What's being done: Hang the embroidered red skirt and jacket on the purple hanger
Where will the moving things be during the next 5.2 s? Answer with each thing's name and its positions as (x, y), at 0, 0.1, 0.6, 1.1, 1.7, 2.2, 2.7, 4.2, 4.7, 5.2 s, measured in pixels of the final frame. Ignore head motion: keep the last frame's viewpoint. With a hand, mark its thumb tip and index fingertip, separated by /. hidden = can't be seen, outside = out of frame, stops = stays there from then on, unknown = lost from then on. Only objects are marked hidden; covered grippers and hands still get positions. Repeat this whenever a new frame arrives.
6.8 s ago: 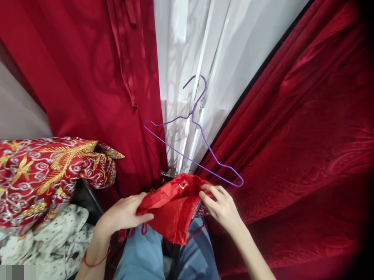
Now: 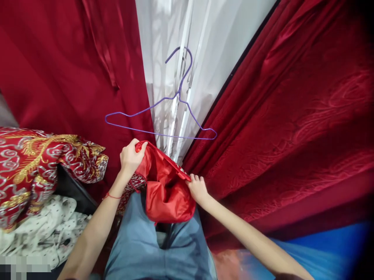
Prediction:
embroidered red skirt: (164, 185) (162, 183) (162, 169) (169, 168) (164, 168) (158, 170) (157, 165) (148, 162) (152, 166) (157, 165)
purple wire hanger: (172, 110) (172, 110) (172, 110) (174, 111) (174, 112) (170, 114) (165, 113) (165, 115) (166, 113) (170, 113)
left hand: (146, 143)/(140, 149) (139, 143)/(133, 149) (140, 128)/(136, 128) (141, 127)/(141, 122) (124, 127)/(127, 122) (125, 131)/(127, 130) (124, 130)/(126, 129) unknown
right hand: (192, 185)/(185, 183) (198, 183)/(191, 184) (211, 146)/(205, 144) (217, 138)/(214, 134) (209, 132)/(208, 132) (205, 132)/(201, 129) (186, 124)/(186, 126) (193, 130)/(195, 129) (188, 132)/(189, 133) (193, 132)/(193, 133)

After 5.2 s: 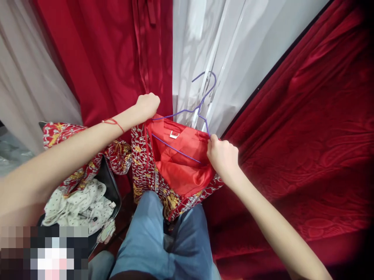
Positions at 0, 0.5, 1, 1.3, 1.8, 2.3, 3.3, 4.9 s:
embroidered red skirt: (174, 167) (178, 167) (180, 166) (178, 164) (177, 163) (184, 161) (184, 164) (177, 161)
purple wire hanger: (191, 123) (197, 124) (197, 124) (196, 124) (195, 122) (204, 117) stops
left hand: (161, 109)/(157, 108) (183, 124)/(180, 129) (164, 159)/(163, 138) (149, 131)/(142, 123) (144, 113)/(146, 118) (144, 112)/(140, 121) (165, 134)/(163, 127) unknown
right hand: (210, 141)/(211, 142) (219, 139)/(219, 140) (219, 136)/(222, 138) (217, 137)/(220, 138) (223, 143)/(224, 139) (250, 133)/(256, 130) (206, 151)/(204, 136) (174, 98)/(174, 96)

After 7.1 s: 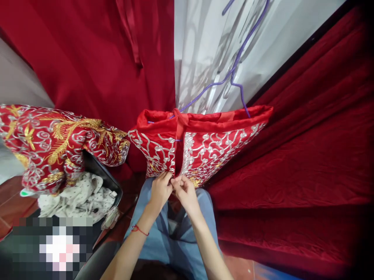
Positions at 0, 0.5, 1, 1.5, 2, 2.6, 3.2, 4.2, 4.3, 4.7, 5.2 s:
embroidered red skirt: (193, 146) (195, 143) (193, 145) (189, 149) (196, 150) (194, 150) (190, 153) (199, 150) (200, 151) (198, 150) (196, 150)
left hand: (168, 180)/(172, 182) (168, 174)/(174, 171) (173, 176)/(176, 175) (175, 169)/(173, 173) (168, 146)/(168, 147) (172, 149)/(173, 154) (154, 111)/(157, 105) (159, 120)/(151, 111) (160, 125)/(151, 118) (145, 125)/(148, 128) (143, 117)/(144, 128)
right hand: (172, 178)/(174, 185) (171, 170)/(174, 177) (176, 165)/(176, 171) (179, 146)/(179, 150) (171, 146)/(174, 154) (173, 132)/(173, 140) (269, 128)/(268, 121) (299, 132)/(284, 121) (310, 130)/(277, 119) (307, 117)/(272, 134) (302, 125)/(281, 140)

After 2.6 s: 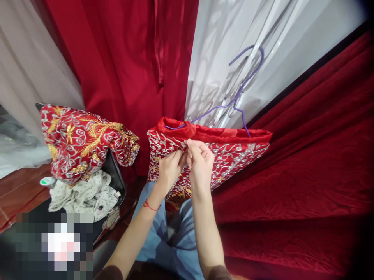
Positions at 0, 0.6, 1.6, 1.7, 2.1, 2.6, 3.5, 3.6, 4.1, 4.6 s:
left hand: (181, 156)/(181, 160) (170, 122)/(173, 118) (171, 129)/(164, 121) (171, 133)/(163, 126) (158, 132)/(160, 136) (158, 125)/(157, 135) (167, 110)/(168, 110) (173, 107)/(172, 110) (166, 110)/(167, 114) (165, 131)/(164, 124)
right hand: (187, 140)/(186, 147) (266, 145)/(265, 140) (288, 150)/(278, 141) (298, 149)/(272, 139) (294, 139)/(268, 150) (289, 145)/(275, 156) (283, 129)/(293, 150) (285, 131)/(295, 151) (265, 138)/(275, 144) (258, 160)/(256, 157)

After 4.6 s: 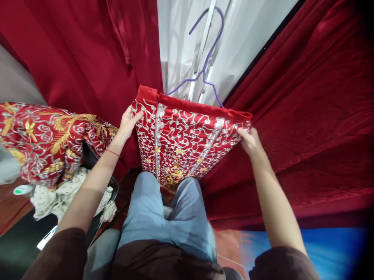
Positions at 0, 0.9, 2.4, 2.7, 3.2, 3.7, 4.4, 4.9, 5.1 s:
left hand: (144, 116)/(142, 111) (150, 89)/(148, 95) (162, 166)/(163, 166) (167, 166)/(167, 167) (158, 163)/(159, 163) (152, 161)/(155, 163) (153, 166)/(153, 167) stops
right hand: (232, 131)/(231, 129) (188, 116)/(190, 103) (173, 160)/(172, 153) (170, 164)/(168, 162) (162, 169)/(160, 173) (162, 179)/(164, 182) (155, 156)/(152, 156) (164, 155)/(161, 151) (153, 161)/(149, 158)

